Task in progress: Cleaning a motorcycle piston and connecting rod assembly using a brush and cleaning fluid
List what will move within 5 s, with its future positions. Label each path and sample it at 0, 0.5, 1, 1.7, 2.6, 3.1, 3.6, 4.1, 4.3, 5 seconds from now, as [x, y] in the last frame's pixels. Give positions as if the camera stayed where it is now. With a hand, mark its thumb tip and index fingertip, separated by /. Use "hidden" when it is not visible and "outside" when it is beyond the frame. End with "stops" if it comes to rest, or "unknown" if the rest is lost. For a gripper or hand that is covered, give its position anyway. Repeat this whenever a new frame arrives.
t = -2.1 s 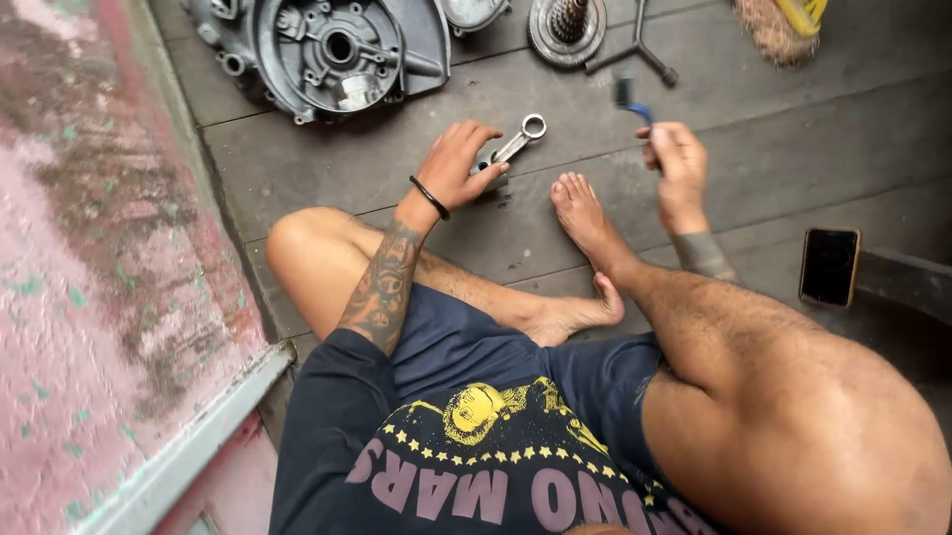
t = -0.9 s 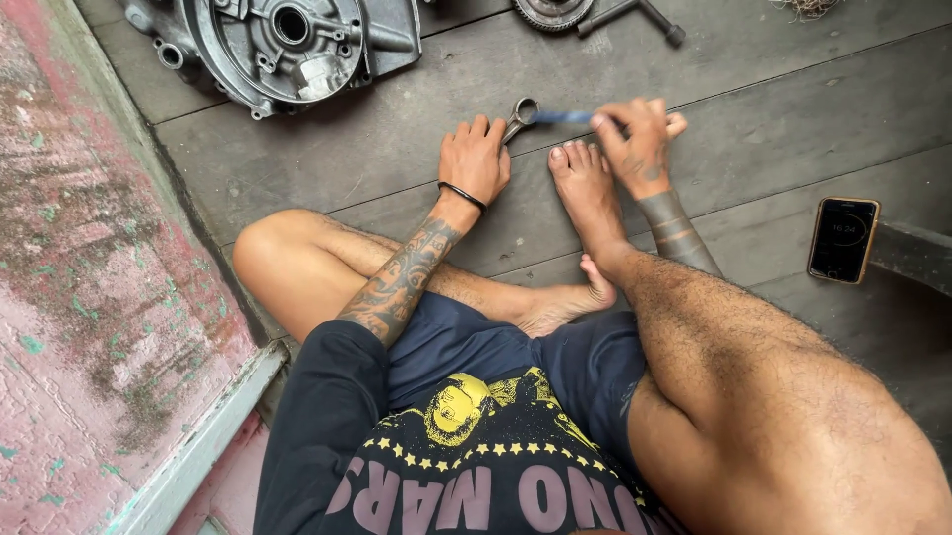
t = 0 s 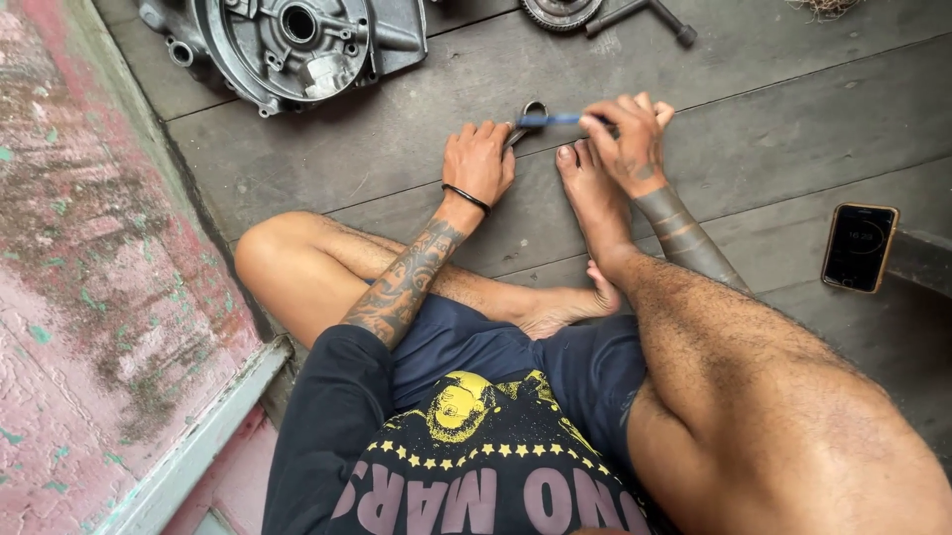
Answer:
blue-handled brush: [573, 120] [569, 133] [575, 136] [594, 116] [583, 116] [571, 125] [573, 131] [604, 114] [613, 104] [581, 106]
right hand: [591, 112]/[592, 109] [580, 135]/[591, 136] [600, 117]/[604, 120] [600, 119]/[605, 122] [585, 115]/[595, 119] [588, 111]/[598, 113] [597, 114]/[605, 116] [613, 112]/[616, 114] [610, 111]/[614, 114] [587, 114]/[592, 115]

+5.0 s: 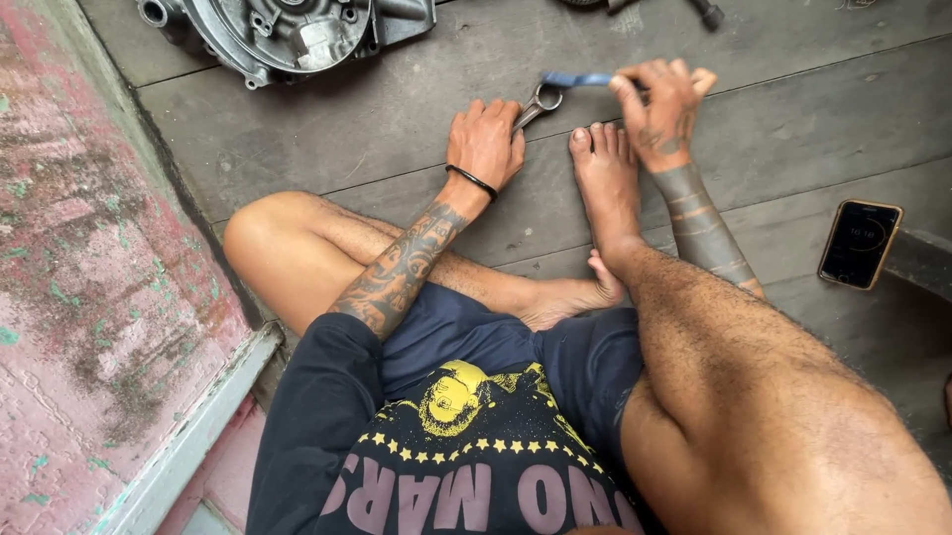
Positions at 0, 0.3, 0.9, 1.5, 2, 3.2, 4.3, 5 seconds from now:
blue-handled brush: [598, 80] [611, 85] [607, 93] [635, 72] [621, 76] [595, 124] [605, 111] [650, 71]
piston and connecting rod assembly: [518, 125] [519, 126] [515, 112] [523, 111] [523, 118] [522, 128] [522, 115] [531, 104]
left hand: [514, 132]/[515, 113] [515, 134]/[516, 116] [508, 113]/[514, 107] [518, 111]/[522, 99] [524, 114]/[525, 102] [530, 133]/[532, 118] [524, 115]/[521, 114] [533, 105]/[528, 103]
right hand: [604, 90]/[609, 91] [620, 93]/[621, 95] [618, 100]/[616, 101] [599, 112]/[607, 112] [620, 75]/[637, 79] [608, 112]/[617, 115] [636, 96]/[641, 100] [625, 120]/[628, 108]

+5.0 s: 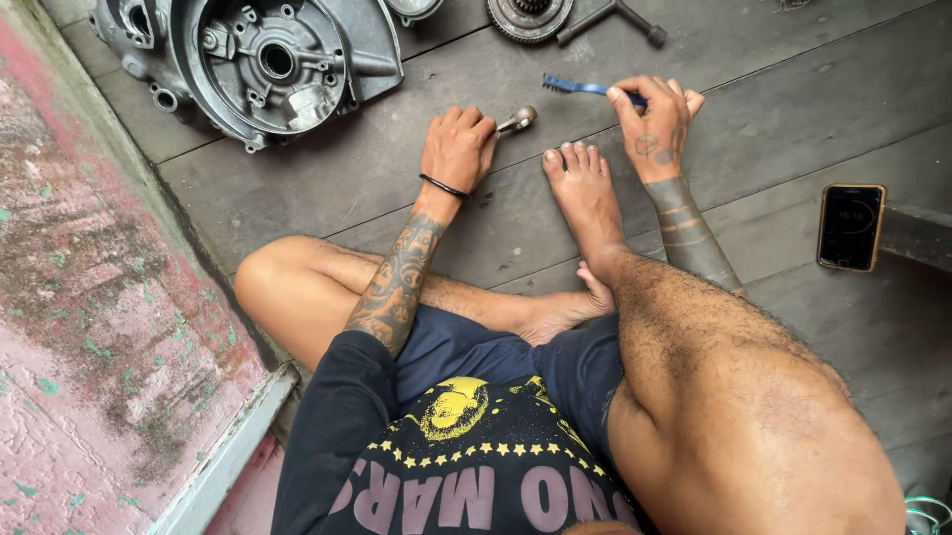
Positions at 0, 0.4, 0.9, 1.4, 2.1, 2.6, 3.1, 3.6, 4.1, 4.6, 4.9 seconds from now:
blue-handled brush: [597, 89] [572, 119] [612, 107] [734, 100] [683, 123] [646, 141] [587, 138] [518, 155] [532, 112] [531, 129] [561, 115]
piston and connecting rod assembly: [492, 132] [491, 120] [477, 130] [456, 135] [462, 146] [453, 167] [464, 157] [459, 172] [471, 155] stops
left hand: [494, 133]/[489, 132] [489, 115]/[487, 115] [456, 124]/[455, 103] [439, 183]/[402, 122] [409, 179]/[386, 154] [452, 183]/[437, 137] [464, 195]/[443, 122] [443, 195]/[440, 137] [462, 179]/[448, 145] stops
right hand: [582, 135]/[583, 125] [590, 109]/[596, 111] [630, 119]/[625, 121] [691, 123]/[680, 108] [639, 160]/[681, 125] [696, 148]/[740, 127] [605, 127]/[628, 106] [540, 148]/[550, 141] [557, 111]/[567, 112] [545, 129]/[563, 119] [576, 111]/[591, 100]

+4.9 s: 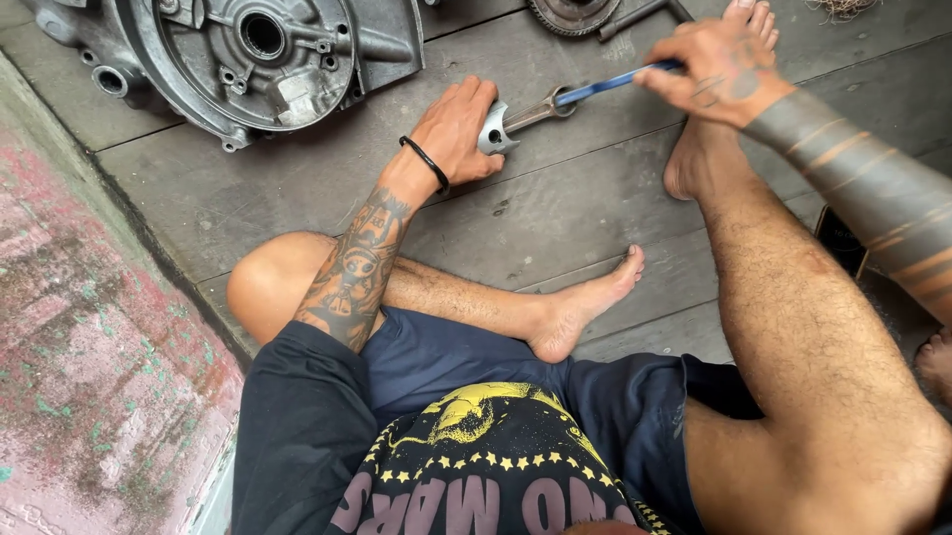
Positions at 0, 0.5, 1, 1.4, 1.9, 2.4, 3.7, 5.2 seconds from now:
blue-handled brush: [617, 82] [594, 91] [556, 113] [555, 109] [592, 92] [631, 78] [636, 82] [647, 60]
right hand: [639, 79]/[652, 66] [617, 83]/[627, 73] [579, 104]/[585, 98] [578, 105]/[584, 99] [623, 87]/[625, 79] [648, 81]/[659, 59] [667, 80]/[678, 74] [672, 63]/[676, 53]

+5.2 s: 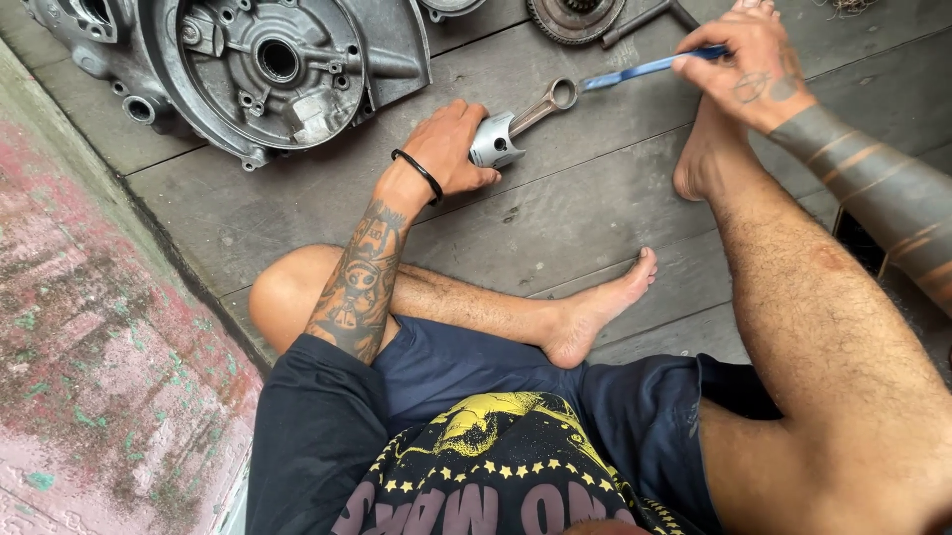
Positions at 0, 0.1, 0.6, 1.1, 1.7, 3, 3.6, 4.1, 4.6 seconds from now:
blue-handled brush: [652, 67] [610, 95] [595, 94] [604, 82] [626, 60] [636, 63] [592, 88] [627, 62] [607, 94]
left hand: [493, 179]/[482, 119] [492, 179]/[482, 120] [489, 180]/[480, 124] [507, 159]/[519, 103] [504, 162]/[519, 102] [509, 165]/[521, 107] [506, 163]/[519, 106] [509, 163]/[515, 114] [507, 163]/[516, 114]
right hand: [676, 69]/[681, 59] [643, 86]/[645, 75] [627, 92]/[623, 81] [630, 71]/[639, 54] [653, 61]/[655, 54] [662, 65]/[663, 58] [624, 87]/[623, 78] [651, 64]/[653, 56] [639, 83]/[644, 71]

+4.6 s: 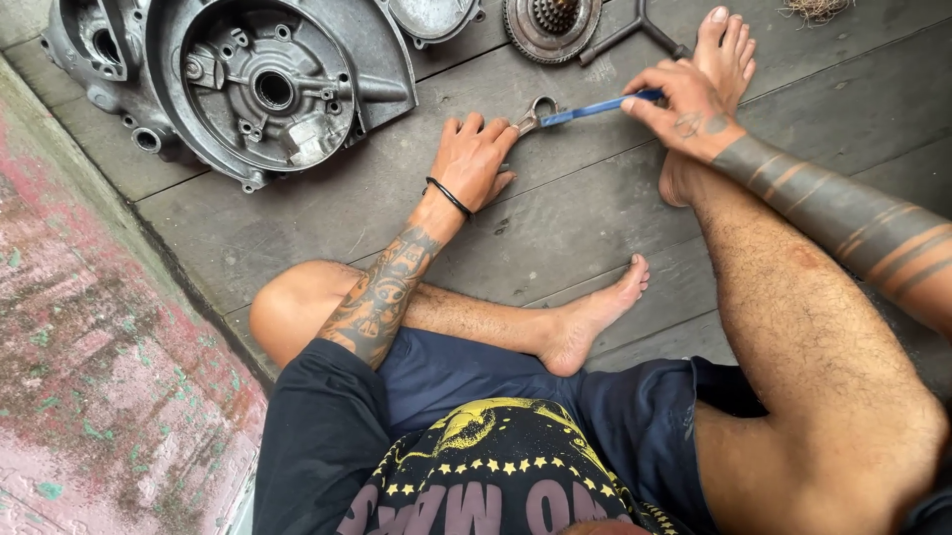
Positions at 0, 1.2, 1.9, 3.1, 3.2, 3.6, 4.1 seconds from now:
blue-handled brush: [602, 107] [616, 70] [600, 109] [607, 101] [615, 92] [609, 102] [582, 107]
right hand: [632, 96]/[638, 84] [641, 75]/[644, 70] [631, 94]/[638, 81] [637, 96]/[642, 86] [634, 94]/[644, 89] [634, 104]/[640, 91] [611, 105]/[613, 96]

